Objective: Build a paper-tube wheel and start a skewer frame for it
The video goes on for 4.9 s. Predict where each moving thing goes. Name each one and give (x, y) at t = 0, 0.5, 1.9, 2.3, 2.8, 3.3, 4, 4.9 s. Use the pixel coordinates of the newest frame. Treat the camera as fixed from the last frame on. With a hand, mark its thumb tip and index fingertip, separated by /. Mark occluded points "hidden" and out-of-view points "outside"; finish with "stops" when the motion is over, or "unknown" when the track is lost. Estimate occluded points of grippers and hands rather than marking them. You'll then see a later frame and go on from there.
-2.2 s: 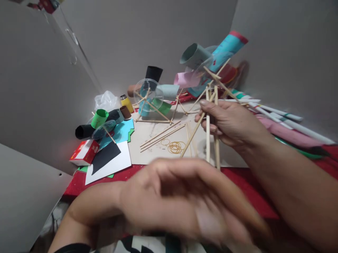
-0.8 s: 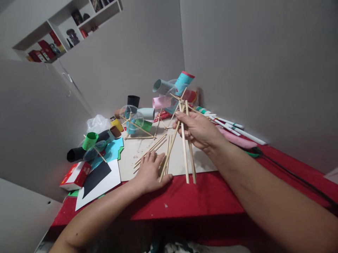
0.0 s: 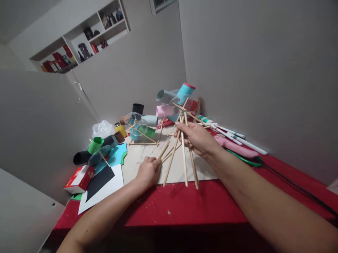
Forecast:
wooden chopstick: (172, 155) (171, 160) (173, 156) (166, 168) (150, 176) (132, 175) (132, 179) (134, 186)
wooden chopstick: (184, 150) (183, 157) (184, 150) (172, 164) (162, 175) (137, 165) (141, 172) (157, 184)
wooden chopstick: (191, 152) (189, 159) (191, 152) (178, 164) (164, 169) (166, 178) (142, 166) (142, 166)
wooden chopstick: (190, 155) (188, 162) (190, 155) (177, 166) (162, 172) (164, 181) (143, 171) (143, 171)
bunch of thin bamboo skewers: (164, 150) (170, 154) (176, 141) (168, 146) stops
left hand: (160, 165)/(162, 165) (165, 165)/(168, 166) (170, 147)/(172, 141) (163, 150)/(173, 155) (160, 163)/(169, 168) (139, 164)/(137, 163) (136, 157)/(141, 162) (142, 163)/(148, 172)
right hand: (174, 123)/(177, 130) (169, 125)/(175, 134) (173, 124)/(178, 131) (160, 138)/(166, 145) (150, 150)/(156, 156) (154, 160)/(153, 163) (145, 171)/(145, 171) (140, 161)/(144, 168)

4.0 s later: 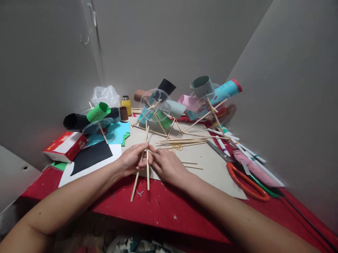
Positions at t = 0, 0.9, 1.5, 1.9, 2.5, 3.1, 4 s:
wooden chopstick: (139, 167) (141, 176) (135, 172) (132, 171) stops
wooden chopstick: (148, 160) (177, 185) (175, 186) (185, 183) (194, 176) (188, 179) (162, 185)
left hand: (151, 143)/(155, 150) (158, 152)/(163, 164) (157, 150)/(158, 150) (154, 151)/(160, 149) (154, 150)/(154, 147) (154, 148)/(155, 145) (156, 147)/(157, 143)
right hand: (151, 159)/(149, 158) (160, 150)/(160, 159) (159, 153)/(152, 148) (161, 152)/(154, 148) (163, 151)/(157, 147) (162, 151)/(158, 148) (157, 154)/(154, 155)

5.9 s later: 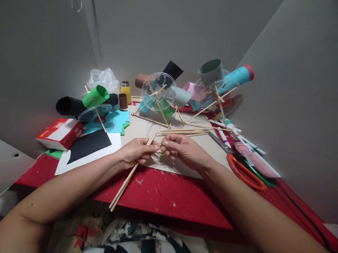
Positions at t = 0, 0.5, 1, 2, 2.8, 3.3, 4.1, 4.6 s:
wooden chopstick: (134, 174) (134, 173) (136, 175) (136, 181) (135, 180) (134, 180) (134, 178) (129, 177)
yellow rubber band: (162, 148) (159, 150) (169, 140) (164, 149) (166, 157) (166, 155) (158, 137) (161, 151)
left hand: (164, 148)/(163, 151) (160, 148)/(154, 149) (158, 144)/(161, 152) (164, 151)/(168, 160) (167, 161)/(168, 168) (169, 154)/(166, 169) (155, 138)/(155, 151) (162, 153)/(156, 163)
right hand: (161, 143)/(163, 147) (159, 148)/(159, 150) (170, 135)/(164, 140) (162, 142)/(166, 150) (162, 159)/(162, 160) (163, 163)/(164, 166) (164, 148)/(159, 136) (164, 153)/(158, 152)

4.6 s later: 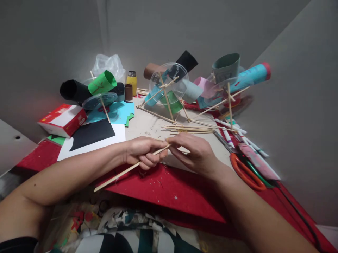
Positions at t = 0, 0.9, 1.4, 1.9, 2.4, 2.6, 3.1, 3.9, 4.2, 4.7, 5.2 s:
wooden chopstick: (133, 167) (140, 167) (160, 150) (160, 145) (131, 163) (134, 162) (137, 162) (141, 167) (141, 165) (136, 158) (127, 142)
wooden chopstick: (134, 167) (141, 168) (138, 167) (135, 166) (132, 165) (136, 164) (139, 163) (143, 169) (146, 167) (151, 170) (172, 153)
yellow rubber band: (168, 144) (174, 145) (166, 147) (163, 142) (163, 136) (165, 133) (157, 125) (156, 125) (156, 123) (157, 119) (152, 110)
left hand: (169, 146)/(163, 156) (174, 143)/(166, 156) (166, 151)/(161, 161) (164, 146)/(165, 154) (165, 139)/(167, 143) (167, 137)/(168, 139) (164, 133)/(169, 132) (164, 129)/(168, 127) (163, 125)/(167, 124) (160, 120)/(166, 121) (151, 108)/(158, 118)
right hand: (171, 147)/(166, 145) (177, 142)/(177, 144) (168, 144)/(169, 146) (167, 145)/(161, 143) (170, 146)/(162, 139) (172, 147)/(164, 140) (167, 143)/(163, 146) (139, 169)/(142, 177) (143, 166)/(145, 172) (148, 161)/(148, 169) (164, 144)/(157, 154)

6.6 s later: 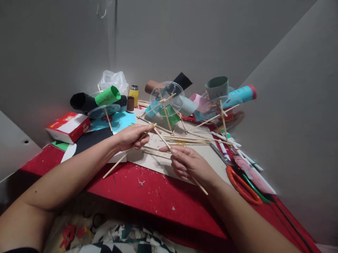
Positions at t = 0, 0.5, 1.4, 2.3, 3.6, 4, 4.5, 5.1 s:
wooden chopstick: (129, 151) (129, 148) (127, 147) (123, 147) (124, 145) (124, 147) (126, 146) (128, 145)
wooden chopstick: (178, 159) (180, 158) (176, 152) (176, 151) (175, 151) (174, 149) (169, 138) (167, 134)
yellow rubber band: (154, 126) (154, 127) (149, 123) (148, 126) (147, 124) (148, 125) (143, 119) (142, 118)
left hand: (154, 126)/(161, 135) (152, 135)/(154, 133) (149, 124)/(151, 128) (147, 128)/(150, 130) (146, 127)/(145, 129) (147, 129)/(150, 131) (144, 123)/(145, 124) (143, 122)/(144, 124)
right hand: (170, 150)/(159, 150) (171, 149)/(162, 149) (174, 150)/(165, 147) (170, 152)/(167, 148) (170, 152)/(173, 152) (175, 151)/(172, 154) (183, 141)/(182, 144) (182, 148)/(181, 150)

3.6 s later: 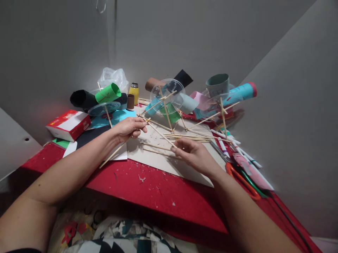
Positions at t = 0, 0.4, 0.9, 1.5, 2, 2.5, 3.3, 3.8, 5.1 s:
wooden chopstick: (175, 148) (175, 146) (170, 135) (168, 132) (167, 132) (165, 132) (165, 129) (162, 124) (172, 123)
wooden chopstick: (166, 149) (166, 149) (166, 149) (166, 149) (166, 149) (166, 149) (166, 149) (172, 152) (221, 118)
yellow rubber band: (147, 121) (149, 123) (143, 117) (143, 116) (143, 116) (142, 116) (139, 113) (137, 112) (144, 115)
left hand: (147, 125)/(145, 126) (148, 127)/(151, 128) (144, 120)/(146, 122) (144, 119)/(145, 121) (144, 120)/(145, 121) (144, 118)/(147, 116) (142, 116)/(145, 115) (140, 115)/(141, 114) (146, 118)/(150, 118)
right hand: (170, 149)/(173, 149) (175, 148)/(172, 152) (184, 138)/(182, 141) (182, 145)/(181, 147) (183, 146)/(183, 148) (193, 133)/(195, 136) (181, 147)/(182, 150) (180, 155)/(180, 157) (201, 127)/(200, 136)

